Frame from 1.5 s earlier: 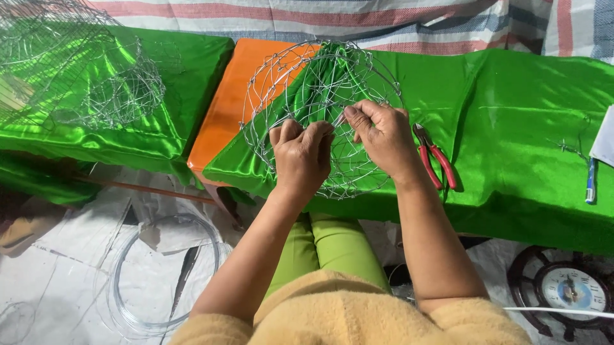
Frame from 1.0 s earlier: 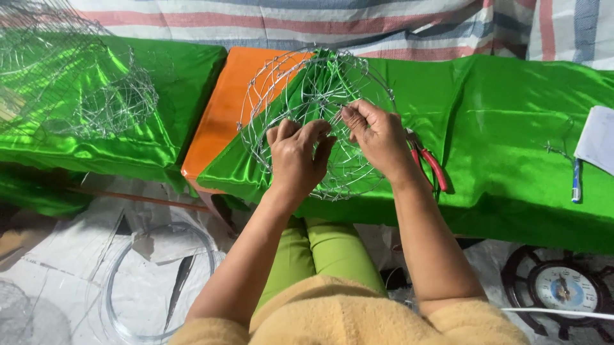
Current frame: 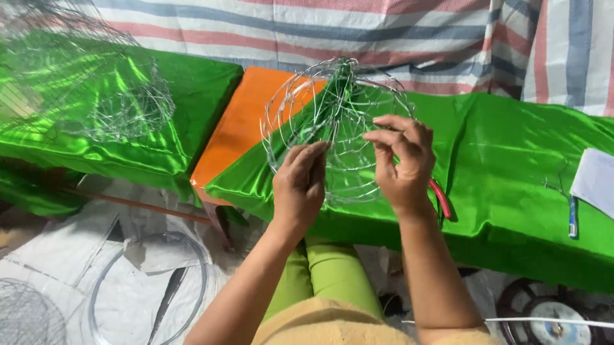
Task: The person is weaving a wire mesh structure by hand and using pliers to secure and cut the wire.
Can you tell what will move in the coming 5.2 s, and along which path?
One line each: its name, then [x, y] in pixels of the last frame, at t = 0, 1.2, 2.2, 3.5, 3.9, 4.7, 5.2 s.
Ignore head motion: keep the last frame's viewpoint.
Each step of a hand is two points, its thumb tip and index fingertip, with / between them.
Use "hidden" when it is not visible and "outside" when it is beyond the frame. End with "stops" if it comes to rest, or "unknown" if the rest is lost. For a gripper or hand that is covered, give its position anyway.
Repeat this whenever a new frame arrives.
red-handled pliers: [437, 195] [437, 195] [437, 195] [437, 195] [437, 195] [437, 195] [421, 173]
left hand: [322, 157]/[327, 147] [340, 154]/[347, 127] [335, 162]/[344, 126] [346, 153]/[342, 137] [336, 160]/[338, 133] [337, 145]/[336, 138] [319, 133]/[321, 136]
right hand: [373, 135]/[363, 138] [351, 152]/[346, 147] [349, 157]/[342, 154] [346, 157]/[338, 152] [348, 158]/[337, 145] [341, 159]/[336, 141] [415, 182]/[424, 175]

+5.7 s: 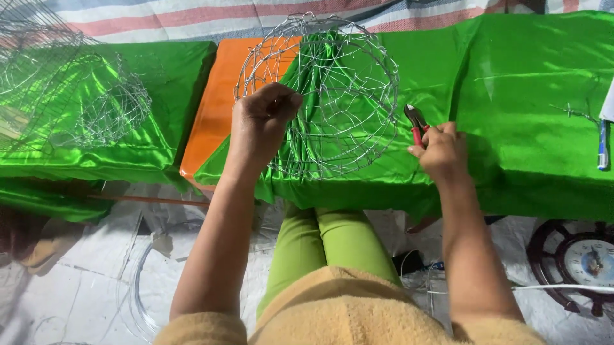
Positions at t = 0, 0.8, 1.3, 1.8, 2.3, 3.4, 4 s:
round woven wire basket: [317, 97] [315, 97] [324, 95] [333, 96] stops
red-handled pliers: [417, 127] [433, 147] [336, 164] [340, 162] [329, 159] [331, 162] [335, 159]
right hand: [412, 151]/[427, 145] [420, 185]/[408, 163] [348, 188]/[319, 164] [350, 182]/[320, 164] [329, 190]/[316, 165] [340, 184]/[335, 173] [346, 183]/[338, 168]

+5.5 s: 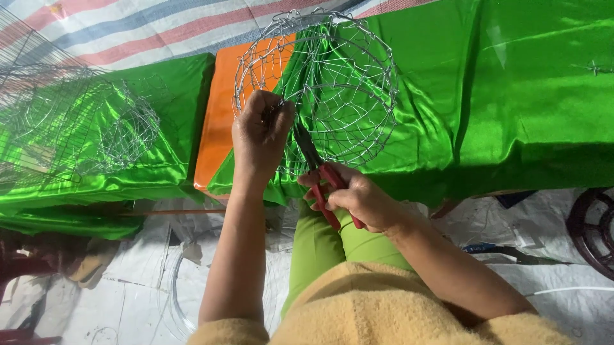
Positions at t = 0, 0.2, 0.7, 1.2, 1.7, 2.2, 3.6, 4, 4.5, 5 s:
round woven wire basket: [316, 91] [316, 91] [314, 93] [310, 91] [312, 95] [315, 93] [313, 92] [315, 92] [310, 93] [295, 95]
red-handled pliers: [321, 172] [322, 174] [323, 170] [319, 165] [323, 167] [325, 165] [328, 179] [328, 175] [405, 157] [411, 117]
left hand: [288, 106]/[286, 110] [287, 106]/[284, 111] [290, 109]/[284, 113] [290, 107]/[283, 111] [286, 108]/[285, 114] [287, 106]/[288, 114] [283, 106]/[283, 118] [285, 109]/[286, 117] [298, 118]/[287, 110] [271, 109]/[274, 113]
right hand: [330, 206]/[309, 176] [331, 206]/[309, 178] [331, 201]/[311, 173] [324, 196]/[306, 169] [330, 197]/[309, 172] [328, 188]/[311, 176] [347, 201]/[317, 182] [347, 196]/[320, 181] [386, 178]/[380, 160] [410, 140]/[409, 135]

